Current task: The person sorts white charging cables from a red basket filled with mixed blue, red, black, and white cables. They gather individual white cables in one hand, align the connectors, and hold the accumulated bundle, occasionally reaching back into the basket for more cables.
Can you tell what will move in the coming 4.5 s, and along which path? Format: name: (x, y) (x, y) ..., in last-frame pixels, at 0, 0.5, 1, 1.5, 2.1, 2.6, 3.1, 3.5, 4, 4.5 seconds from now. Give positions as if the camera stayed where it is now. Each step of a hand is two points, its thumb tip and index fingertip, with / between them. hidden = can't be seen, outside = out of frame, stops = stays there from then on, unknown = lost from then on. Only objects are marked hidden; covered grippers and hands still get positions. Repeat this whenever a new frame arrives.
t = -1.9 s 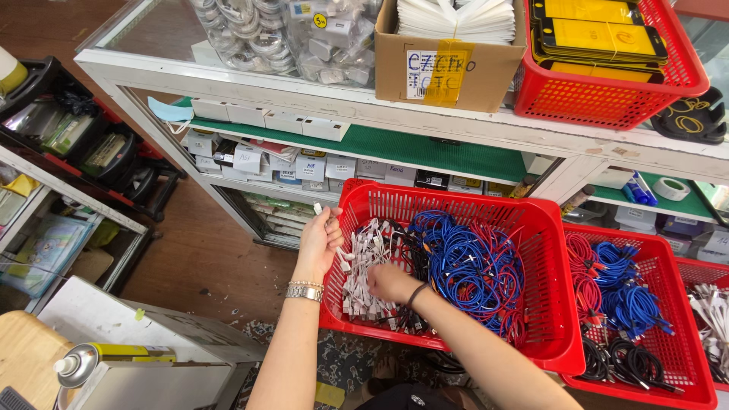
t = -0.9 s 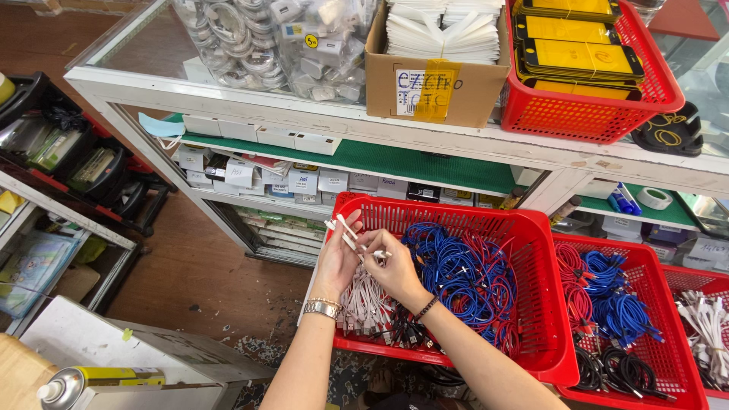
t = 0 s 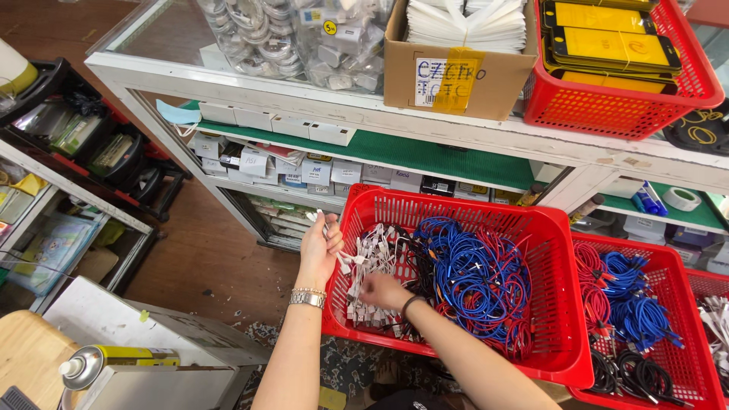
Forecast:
bundle of white charging cables: (329, 237) (366, 237) (349, 232) (337, 237) (368, 235) (347, 234) (356, 236) (365, 231) (342, 234) (336, 240)
left hand: (320, 213)/(335, 220) (354, 214)/(371, 228) (339, 208)/(348, 214) (334, 219)/(342, 222) (368, 215)/(378, 226) (341, 212)/(350, 220) (351, 215)/(362, 220) (361, 210)/(374, 214) (329, 205)/(338, 211) (331, 218)/(340, 222)
right hand: (355, 298)/(361, 292) (369, 249)/(370, 256) (366, 247)/(363, 257) (373, 264)/(373, 259) (378, 229)/(384, 226) (396, 280)/(390, 277) (389, 217)/(386, 219) (376, 230)/(376, 232) (365, 279)/(362, 274) (372, 252)/(378, 248)

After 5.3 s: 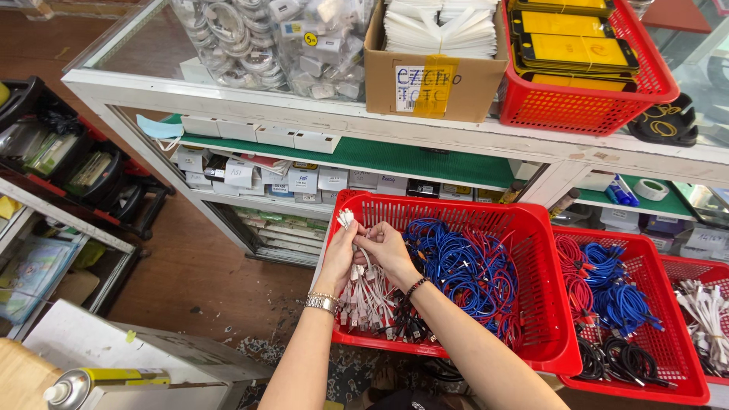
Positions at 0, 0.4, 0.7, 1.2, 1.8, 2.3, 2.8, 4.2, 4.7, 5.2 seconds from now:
bundle of white charging cables: (351, 240) (338, 245) (337, 248) (356, 242) (324, 246) (348, 241) (328, 246) (333, 244) (351, 248) (329, 238)
left hand: (350, 223)/(360, 233) (326, 224)/(337, 234) (333, 228)/(341, 238) (355, 224)/(366, 229) (320, 222)/(330, 232) (347, 219)/(357, 227) (322, 223)/(331, 232) (329, 223)/(337, 231) (338, 217)/(354, 232) (322, 214)/(329, 225)
right hand: (357, 235)/(366, 235) (372, 284)/(381, 280) (377, 261)/(381, 265) (361, 232)/(362, 231) (367, 253)/(366, 251) (353, 246)/(363, 241) (357, 292)/(350, 278) (355, 287)/(362, 287) (357, 264)/(362, 264) (353, 293)/(351, 290)

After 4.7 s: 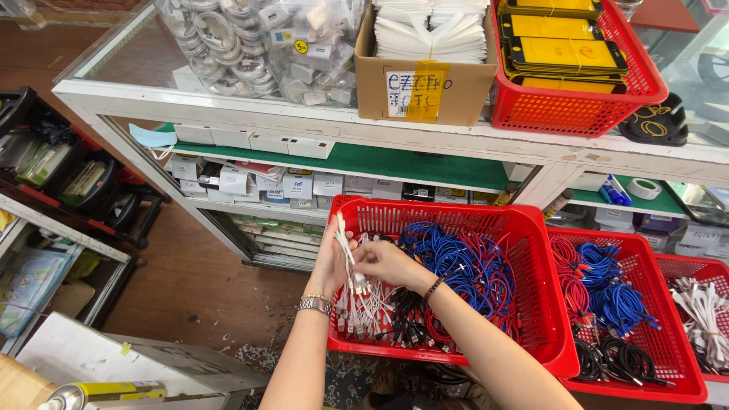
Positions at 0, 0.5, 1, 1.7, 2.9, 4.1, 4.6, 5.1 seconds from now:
bundle of white charging cables: (347, 253) (326, 244) (336, 254) (326, 244) (344, 247) (352, 250) (350, 255) (332, 253)
left hand: (334, 222)/(350, 236) (318, 220)/(325, 230) (330, 228)/(340, 238) (319, 218)/(330, 230) (340, 223)/(349, 232) (347, 225)/(360, 232) (349, 230)/(360, 238) (334, 230)/(341, 236)
right hand: (354, 268)/(359, 269) (351, 297)/(349, 295) (360, 243)/(360, 235) (356, 281)/(351, 280) (365, 234)/(356, 230) (374, 234)/(372, 229) (359, 227)/(360, 225) (381, 242)/(380, 238)

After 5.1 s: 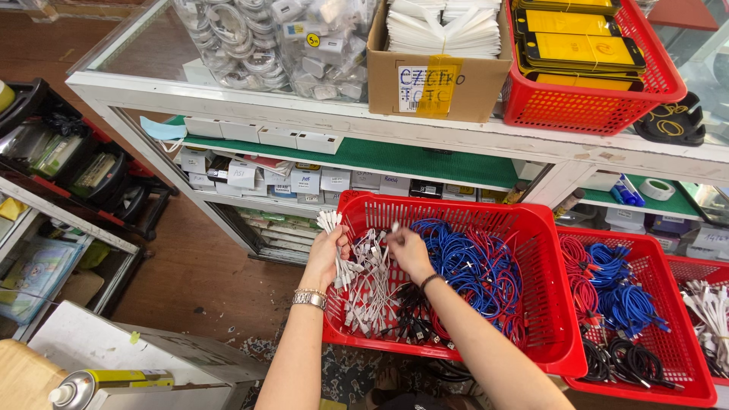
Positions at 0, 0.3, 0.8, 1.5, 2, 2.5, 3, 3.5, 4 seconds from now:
bundle of white charging cables: (338, 248) (355, 246) (338, 241) (331, 243) (358, 244) (330, 237) (364, 241) (348, 239) (325, 243)
left hand: (340, 225)/(347, 231) (354, 215)/(366, 230) (330, 218)/(339, 224) (325, 219)/(333, 228) (353, 212)/(367, 220) (319, 209)/(328, 219) (361, 212)/(370, 224) (342, 213)/(354, 217) (313, 217)/(323, 224)
right hand: (387, 238)/(386, 235) (356, 227)/(361, 215) (364, 285)/(356, 279) (363, 250)/(361, 244) (353, 226)/(362, 209) (342, 293)/(347, 296) (367, 221)/(372, 214) (352, 220)/(355, 221) (361, 266)/(359, 270)

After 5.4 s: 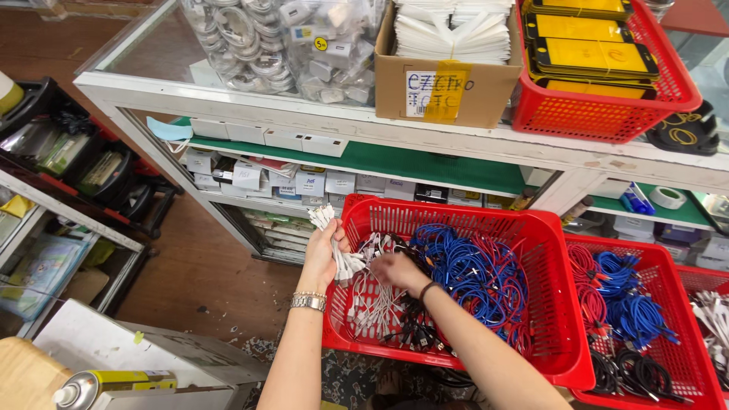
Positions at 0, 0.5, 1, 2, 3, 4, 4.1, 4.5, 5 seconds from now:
bundle of white charging cables: (336, 245) (341, 245) (332, 237) (368, 244) (351, 262) (353, 255) (350, 256) (344, 260) (337, 262)
left hand: (333, 220)/(339, 225) (341, 213)/(347, 225) (320, 210)/(329, 219) (370, 218)/(381, 225) (373, 239)/(366, 244) (376, 228)/(362, 236) (370, 228)/(357, 239) (359, 228)/(352, 234) (348, 229)/(339, 239)
right hand: (371, 262)/(366, 264) (374, 222)/(376, 214) (368, 246)/(368, 247) (369, 218)/(372, 206) (335, 217)/(326, 225) (386, 276)/(390, 275) (394, 289)/(392, 282) (385, 280)/(395, 276) (395, 267)/(398, 261)

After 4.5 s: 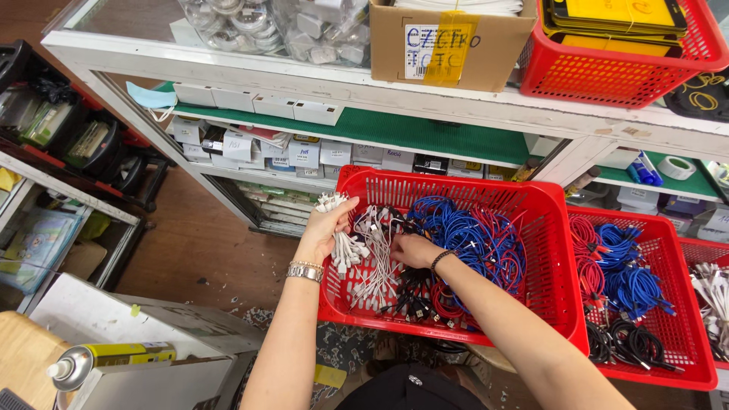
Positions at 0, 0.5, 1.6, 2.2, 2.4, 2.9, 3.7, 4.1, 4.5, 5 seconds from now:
bundle of white charging cables: (341, 233) (334, 235) (403, 209) (456, 208) (478, 209) (552, 224) (546, 217) (561, 223) (565, 241) (586, 230)
yellow rubber band: hidden hidden hidden hidden hidden hidden (614, 100) (585, 181) (613, 226) hidden
left hand: (356, 202)/(348, 208) (344, 202)/(336, 212) (415, 177)/(413, 181) (465, 196)/(472, 206) (480, 195)/(489, 203) (564, 208)/(566, 222) (558, 196)/(560, 207) (563, 193)/(575, 207) (580, 225)/(582, 235) (580, 246)/(567, 245)
right hand: (382, 253)/(393, 249) (393, 239)/(396, 234) (406, 215)/(395, 227) (456, 219)/(446, 210) (496, 208)/(491, 220) (565, 178)/(556, 174) (621, 89)/(624, 89) (593, 178)/(593, 178) (644, 226)/(634, 229) (624, 243)/(622, 204)

